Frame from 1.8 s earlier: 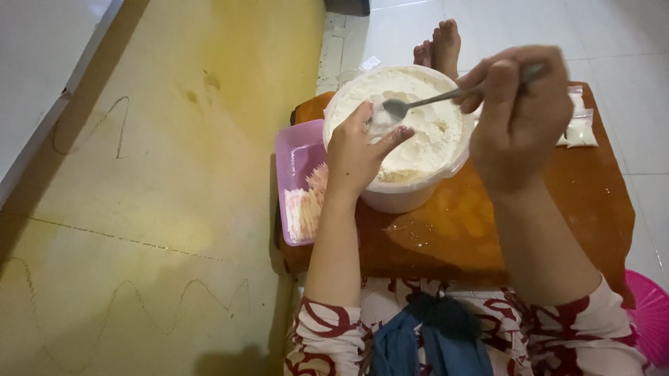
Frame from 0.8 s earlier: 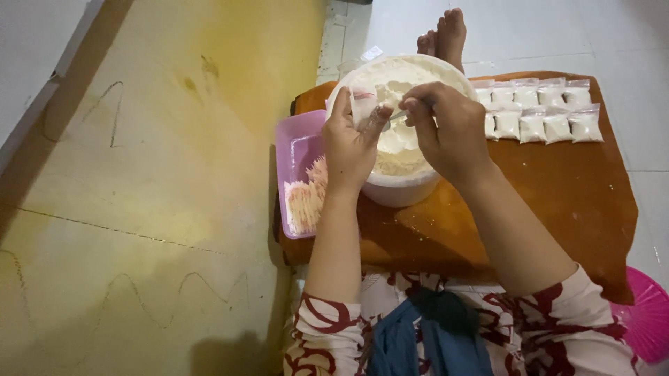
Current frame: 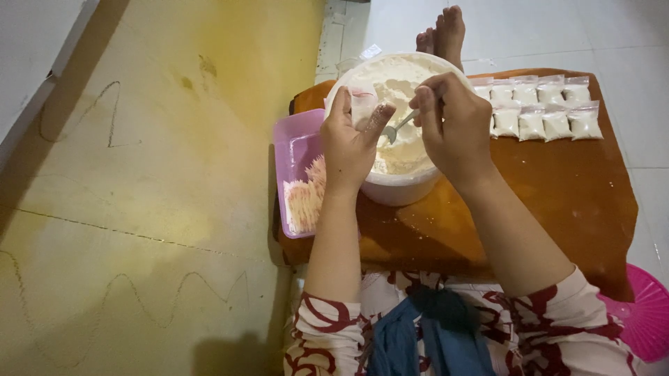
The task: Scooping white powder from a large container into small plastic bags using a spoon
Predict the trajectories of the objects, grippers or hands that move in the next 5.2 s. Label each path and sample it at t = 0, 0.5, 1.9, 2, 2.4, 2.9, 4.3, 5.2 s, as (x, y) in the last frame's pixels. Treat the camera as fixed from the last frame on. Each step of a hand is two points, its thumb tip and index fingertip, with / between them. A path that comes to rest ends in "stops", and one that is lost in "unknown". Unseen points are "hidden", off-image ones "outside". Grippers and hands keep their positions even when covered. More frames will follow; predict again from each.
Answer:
long metal spoon: (414, 114) (421, 109) (421, 101) (417, 105) (477, 73) (397, 118) (486, 80) (443, 103)
small clear zip bag: (363, 107) (363, 104) (380, 111) (381, 111) (356, 107) (353, 105) (379, 109) (378, 111)
left hand: (395, 104)/(370, 93) (394, 106)/(374, 96) (417, 120)/(383, 123) (416, 118)/(387, 119) (378, 105)/(367, 95) (383, 100)/(359, 95) (408, 112)/(381, 117) (405, 114)/(386, 110)
right hand: (427, 86)/(422, 95) (431, 79)/(433, 87) (440, 73)/(443, 82) (436, 86)/(437, 95) (534, 55)/(530, 52) (403, 102)/(403, 107) (542, 39)/(534, 50) (501, 107)/(495, 106)

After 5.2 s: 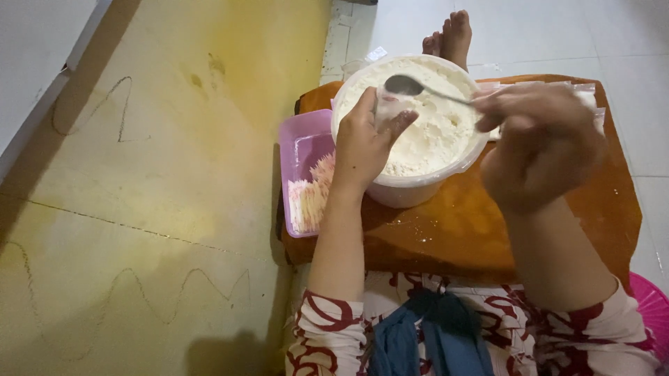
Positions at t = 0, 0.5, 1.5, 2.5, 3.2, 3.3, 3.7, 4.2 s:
long metal spoon: (460, 101) (430, 114) (443, 112) (491, 73) (431, 110) (435, 109) (481, 83) (403, 118)
small clear zip bag: (389, 109) (380, 107) (381, 107) (401, 113) (389, 112) (389, 113) (370, 105) (369, 108)
left hand: (417, 112)/(397, 107) (408, 105)/(390, 103) (414, 110)/(389, 108) (433, 130)/(395, 112) (427, 121)/(397, 121) (426, 120)/(392, 121) (397, 105)/(361, 87) (405, 104)/(376, 105)
right hand: (519, 107)/(512, 105) (447, 99)/(439, 106) (474, 77)/(467, 82) (555, 23)/(543, 29) (457, 93)/(458, 95) (461, 105)/(466, 101) (542, 67)/(524, 60) (400, 106)/(401, 112)

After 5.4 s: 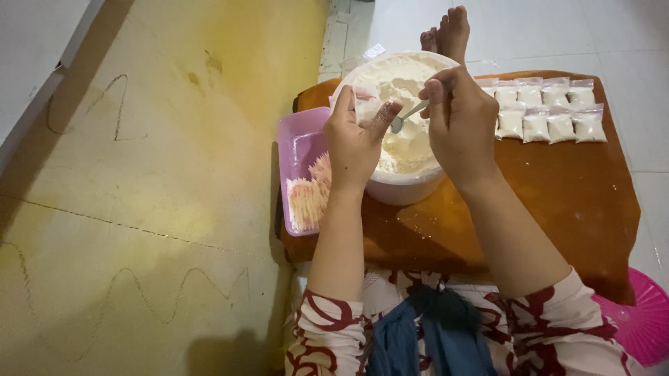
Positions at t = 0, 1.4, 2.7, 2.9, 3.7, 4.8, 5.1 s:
long metal spoon: (420, 107) (449, 91) (396, 115) (398, 114) (417, 109) (513, 48) (457, 77)
small clear zip bag: (367, 107) (386, 112) (360, 109) (362, 106) (366, 107) (382, 106) (383, 110)
left hand: (398, 106)/(375, 106) (425, 125)/(388, 119) (396, 99)/(376, 101) (396, 100)/(376, 102) (408, 103)/(381, 107) (421, 118)/(383, 111) (418, 119)/(380, 124)
right hand: (430, 83)/(431, 87) (483, 50)/(477, 60) (401, 102)/(398, 108) (401, 101)/(397, 108) (429, 85)/(424, 92) outside (497, 33)/(492, 41)

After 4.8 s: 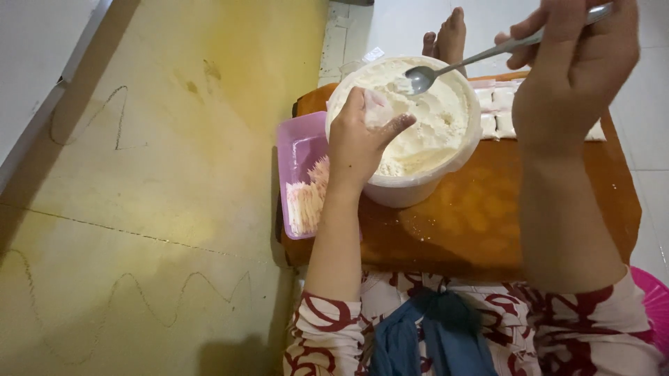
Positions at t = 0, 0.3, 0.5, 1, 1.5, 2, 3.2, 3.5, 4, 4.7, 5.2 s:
long metal spoon: (502, 48) (447, 78) (413, 102) (478, 66) (435, 93) (408, 110) (420, 101) (412, 107) (412, 113) (436, 97) (481, 63)
small clear zip bag: (377, 109) (379, 112) (376, 114) (362, 110) (357, 110) (360, 112) (362, 112) (361, 112) (361, 112) (363, 113) (386, 114)
left hand: (416, 119)/(379, 113) (413, 120)/(376, 126) (412, 114)/(381, 120) (392, 108)/(374, 106) (396, 106)/(371, 112) (393, 111)/(374, 111) (395, 111)/(373, 114) (395, 112)/(375, 110) (396, 112)/(374, 113) (398, 115)/(371, 116) (418, 122)/(376, 132)
right hand: outside (484, 34)/(479, 42) (429, 82)/(429, 85) (542, 43)/(538, 47) (396, 99)/(388, 107) (412, 88)/(411, 93) (432, 76)/(429, 79) (421, 82)/(419, 86) (418, 86)/(417, 89) (472, 59)/(460, 65) (540, 5)/(529, 13)

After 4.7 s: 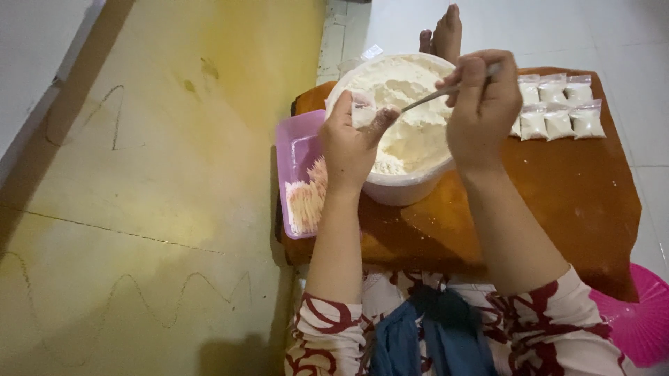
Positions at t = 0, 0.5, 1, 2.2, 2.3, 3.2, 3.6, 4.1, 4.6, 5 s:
long metal spoon: (437, 94) (482, 60) (418, 105) (403, 120) (415, 110) (502, 62) (485, 56) (410, 108) (454, 76) (423, 105)
small clear zip bag: (363, 111) (386, 112) (376, 111) (374, 106) (375, 106) (379, 109) (387, 111) (376, 114) (369, 107) (363, 101)
left hand: (398, 112)/(371, 113) (419, 119)/(376, 130) (410, 116)/(385, 110) (411, 110)/(377, 113) (410, 112)/(380, 110) (412, 116)/(377, 119) (420, 123)/(383, 121) (414, 121)/(384, 119) (405, 112)/(372, 117) (404, 101)/(368, 106)
right hand: (473, 56)/(461, 62) (544, 1)/(533, 9) (439, 94)/(439, 96) (410, 95)/(406, 100) (418, 88)/(418, 92) (563, 14)/(553, 24) outside/(532, 7) (423, 87)/(423, 92) (465, 70)/(462, 73) (430, 86)/(423, 89)

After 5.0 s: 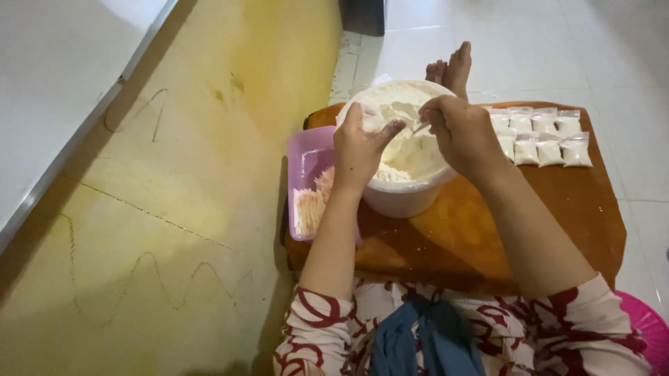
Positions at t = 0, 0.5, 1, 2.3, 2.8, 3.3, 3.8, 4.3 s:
long metal spoon: (424, 125) hidden hidden (446, 101) stops
small clear zip bag: (372, 119) (381, 104) (398, 106) (388, 114) (383, 118) (387, 120) stops
left hand: (408, 121)/(375, 124) (410, 105)/(379, 99) (421, 128)/(391, 98) (373, 103)/(378, 107) (367, 104)/(372, 106) (375, 106)/(377, 109) stops
right hand: (432, 109)/(425, 112) (415, 104)/(417, 100) (417, 95)/(419, 99) (401, 103)/(404, 101) (392, 114)/(399, 104) (399, 116)/(403, 95) (397, 117)/(401, 94) (404, 117)/(401, 102)

